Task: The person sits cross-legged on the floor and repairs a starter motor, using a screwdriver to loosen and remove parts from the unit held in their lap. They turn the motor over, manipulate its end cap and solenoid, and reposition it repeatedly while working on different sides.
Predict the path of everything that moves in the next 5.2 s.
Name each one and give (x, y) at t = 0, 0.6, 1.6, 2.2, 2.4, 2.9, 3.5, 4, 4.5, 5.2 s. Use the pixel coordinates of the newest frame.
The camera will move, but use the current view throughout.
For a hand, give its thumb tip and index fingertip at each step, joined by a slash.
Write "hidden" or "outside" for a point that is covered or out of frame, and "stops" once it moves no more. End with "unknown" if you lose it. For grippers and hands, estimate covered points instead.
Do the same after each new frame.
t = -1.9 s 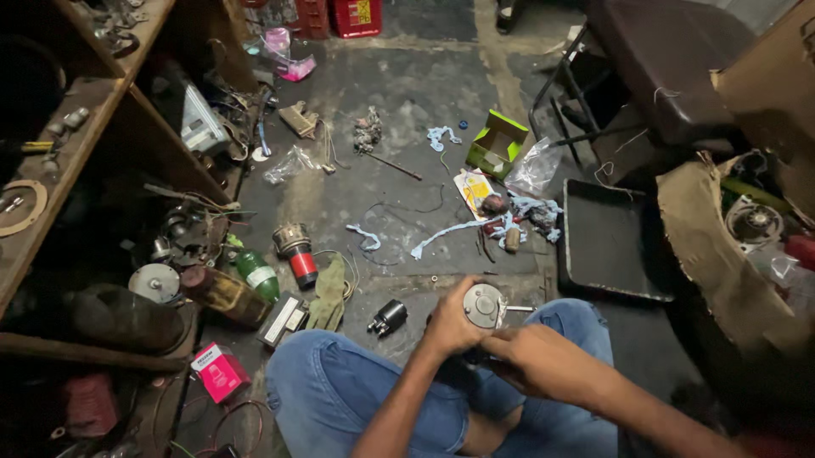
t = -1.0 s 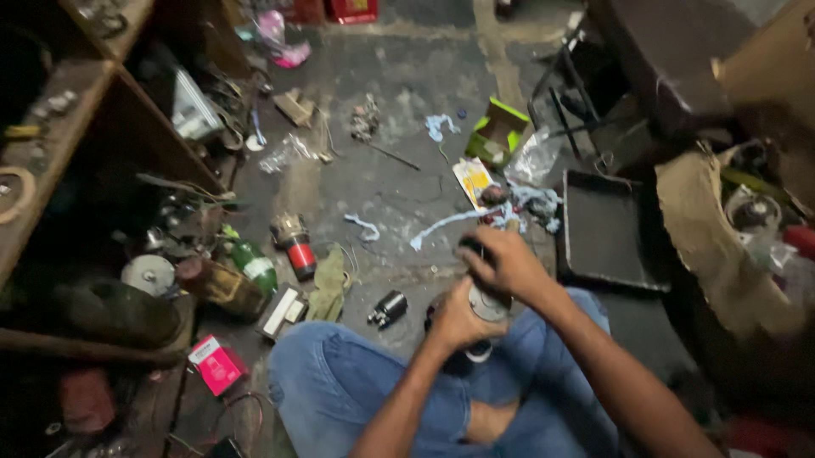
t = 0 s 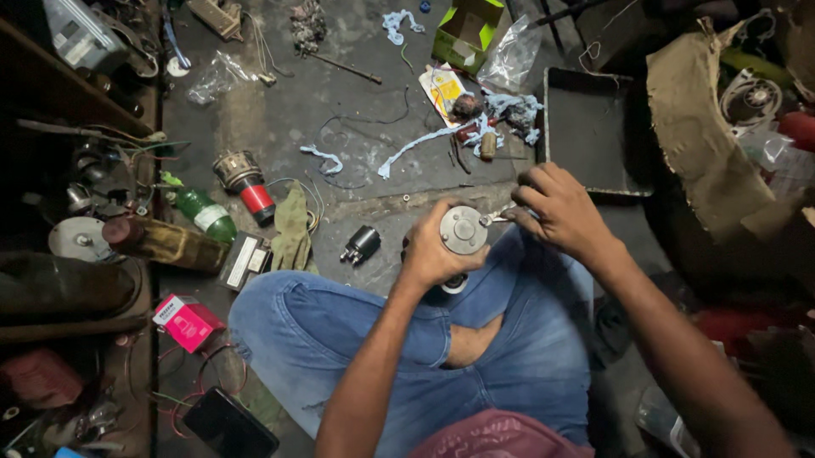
small silver open-end wrench: (500, 215) (491, 223) (492, 217) (490, 217) (490, 217) (488, 218) (504, 223) (486, 245) (476, 241) hidden
left hand: (487, 250)/(468, 208) (485, 244)/(460, 200) (486, 248)/(462, 201) (487, 248)/(463, 200) (487, 247)/(463, 201) (486, 247)/(462, 204) (487, 244)/(459, 202) (486, 249)/(457, 203) (483, 241)/(456, 201) (472, 234)/(459, 198)
right hand: (509, 217)/(518, 198) (497, 232)/(495, 226) (497, 211)/(499, 206) (495, 211)/(497, 205) (495, 212)/(496, 201) (493, 217)/(495, 211) (526, 250)/(531, 231) (511, 301)/(483, 281) (492, 295)/(461, 274) (451, 268)/(431, 251)

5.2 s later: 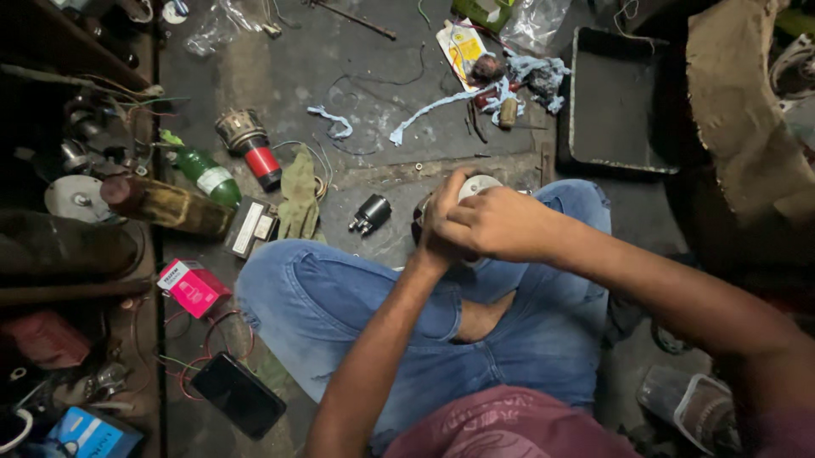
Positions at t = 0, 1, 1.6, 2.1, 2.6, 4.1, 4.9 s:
starter motor with silver end cap: (469, 204) (462, 216) (461, 217) (459, 220) (470, 217) stops
small silver open-end wrench: hidden (463, 218) (448, 197) (448, 158) (463, 140) hidden (532, 173)
left hand: (492, 208)/(480, 168) (496, 223)/(473, 177) (495, 215)/(472, 173) (507, 220)/(472, 180) (508, 227)/(472, 181) (510, 227)/(481, 182) (509, 234)/(491, 174)
right hand: (468, 243)/(448, 224) (465, 234)/(477, 170) (453, 208)/(478, 173) (450, 171)/(465, 155) (457, 145)/(477, 143) (460, 167)/(455, 164) (545, 153)/(549, 152)

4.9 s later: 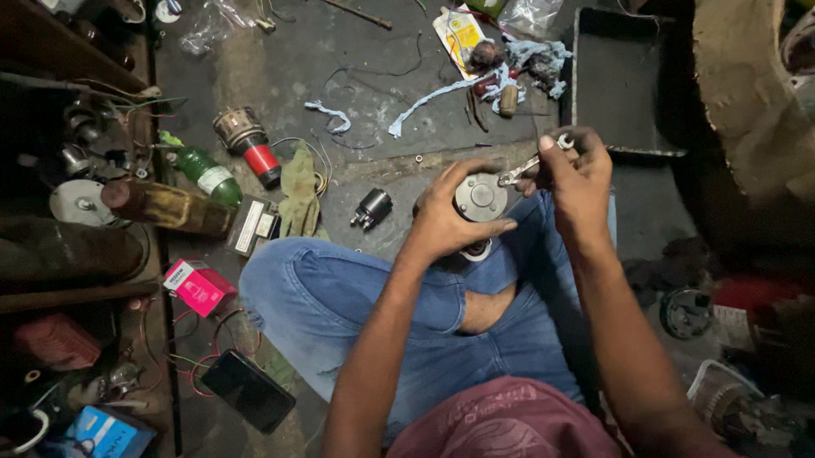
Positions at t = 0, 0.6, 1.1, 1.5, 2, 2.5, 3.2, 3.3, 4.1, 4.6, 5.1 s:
small silver open-end wrench: (532, 162) (531, 175) (519, 180) (510, 183) (504, 181) (500, 180) (487, 145) (474, 152) (496, 170) stops
black cylindrical solenoid: (372, 209) (372, 209) (372, 209) (372, 209) (372, 209) (372, 209) (372, 209) (372, 209) (396, 187) (523, 281) (558, 283)
left hand: (510, 225)/(489, 164) (509, 230)/(498, 170) (498, 236)/(494, 156) (491, 230)/(486, 158) (498, 225)/(477, 170) (498, 219)/(469, 167) (413, 197)/(397, 137) (385, 176)/(368, 137) (417, 180)/(387, 173) (489, 274)/(466, 254) (500, 254)/(494, 238)
right hand: (545, 140)/(549, 140) (551, 155)/(562, 159) (522, 170)/(533, 173) (519, 189)/(519, 173) (508, 190)/(523, 191) (502, 186)/(515, 183) (479, 135)/(486, 125) (462, 148)/(466, 139) (523, 278)/(522, 258) (530, 307)/(526, 260) (603, 288)/(538, 266)

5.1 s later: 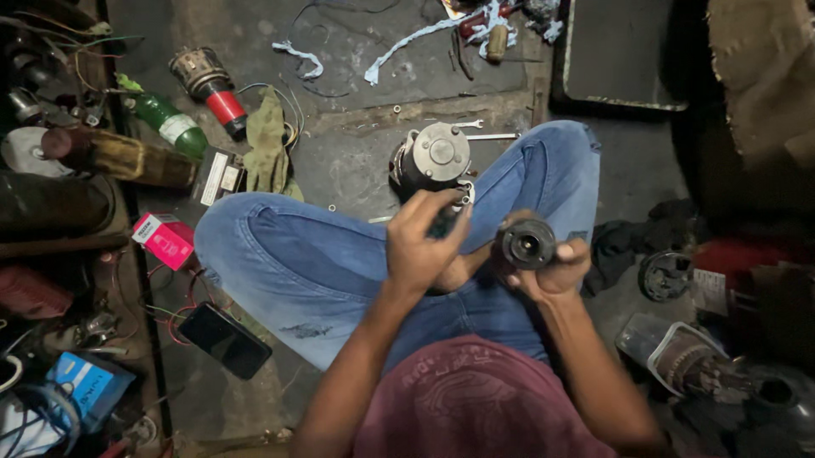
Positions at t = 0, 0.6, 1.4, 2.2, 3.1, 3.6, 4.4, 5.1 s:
starter motor with silver end cap: (432, 163) (432, 163) (432, 163) (432, 163) (432, 163) (432, 163) (432, 163) (409, 180)
black cylindrical solenoid: (528, 244) (510, 234) (506, 220) (498, 199) (481, 195) (475, 194) (432, 180) (394, 167)
left hand: (464, 214)/(457, 197) (491, 245)/(484, 225) (470, 235)/(465, 210) (458, 211)/(452, 194) (451, 218)/(436, 197) (446, 219)/(439, 196) (473, 215)/(482, 191) (416, 189)/(395, 142)
right hand: (569, 252)/(506, 227) (547, 237)/(492, 219) (515, 225)/(502, 213) (487, 207)/(499, 191) (452, 209)/(492, 172) (446, 204)/(487, 182) (428, 202)/(460, 156) (426, 183)/(413, 132)

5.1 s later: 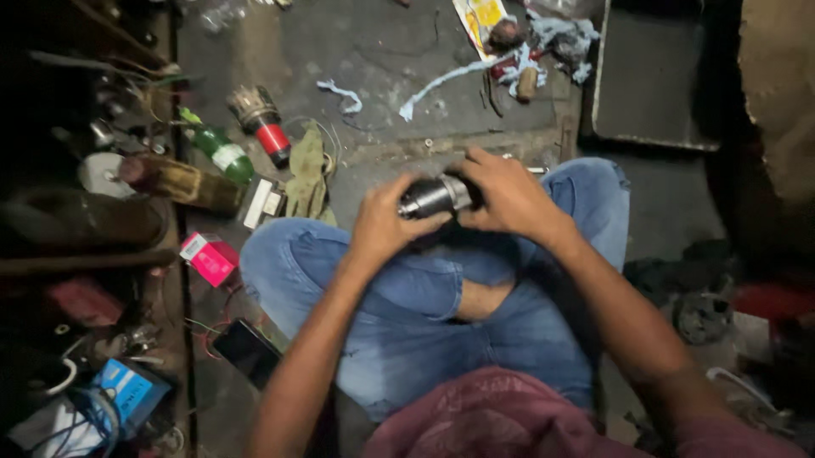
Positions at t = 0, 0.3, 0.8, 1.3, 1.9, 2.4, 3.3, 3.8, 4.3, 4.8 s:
left hand: (447, 220)/(429, 176) (444, 209)/(443, 167) (440, 214)/(432, 159) (434, 215)/(435, 159) (433, 219)/(426, 163) (437, 213)/(420, 160) (443, 203)/(442, 151) (451, 195)/(442, 150) stops
right hand: (457, 215)/(447, 167) (492, 122)/(482, 101) (484, 116)/(480, 108) (471, 170)/(478, 164) (466, 177)/(476, 166) (460, 182)/(465, 168) (457, 182)/(463, 170) (459, 172)/(465, 165) (457, 163)/(462, 158) (453, 161)/(462, 159)

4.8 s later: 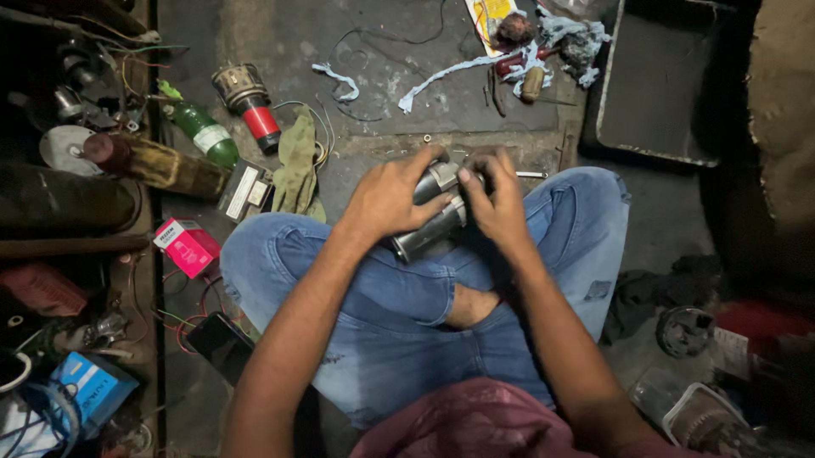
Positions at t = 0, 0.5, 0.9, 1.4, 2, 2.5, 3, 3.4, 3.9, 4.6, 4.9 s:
starter motor with silver end cap: (433, 220) (438, 216) (475, 201) stops
small silver open-end wrench: (493, 156) (493, 156) (493, 156) (475, 151) (490, 177) (504, 202) (502, 202) (506, 195) (517, 197) (497, 208) (499, 204)
black cylindrical solenoid: (427, 187) (425, 187) (448, 197) (450, 205) (446, 210) stops
left hand: (450, 198)/(440, 150) (446, 197)/(440, 147) (452, 229)/(479, 188) (466, 228)/(474, 187) (463, 220)/(465, 174) (465, 223)/(468, 174) (466, 226)/(472, 179) stops
right hand: (456, 164)/(465, 161) (455, 157)/(458, 148) (497, 144)/(493, 134) (481, 156)/(487, 137) (532, 192)/(535, 183) (523, 215)/(523, 203) (525, 207)/(523, 192) (524, 199)/(523, 188) (547, 206)/(541, 189) (525, 214)/(517, 200) (524, 212)/(517, 197)

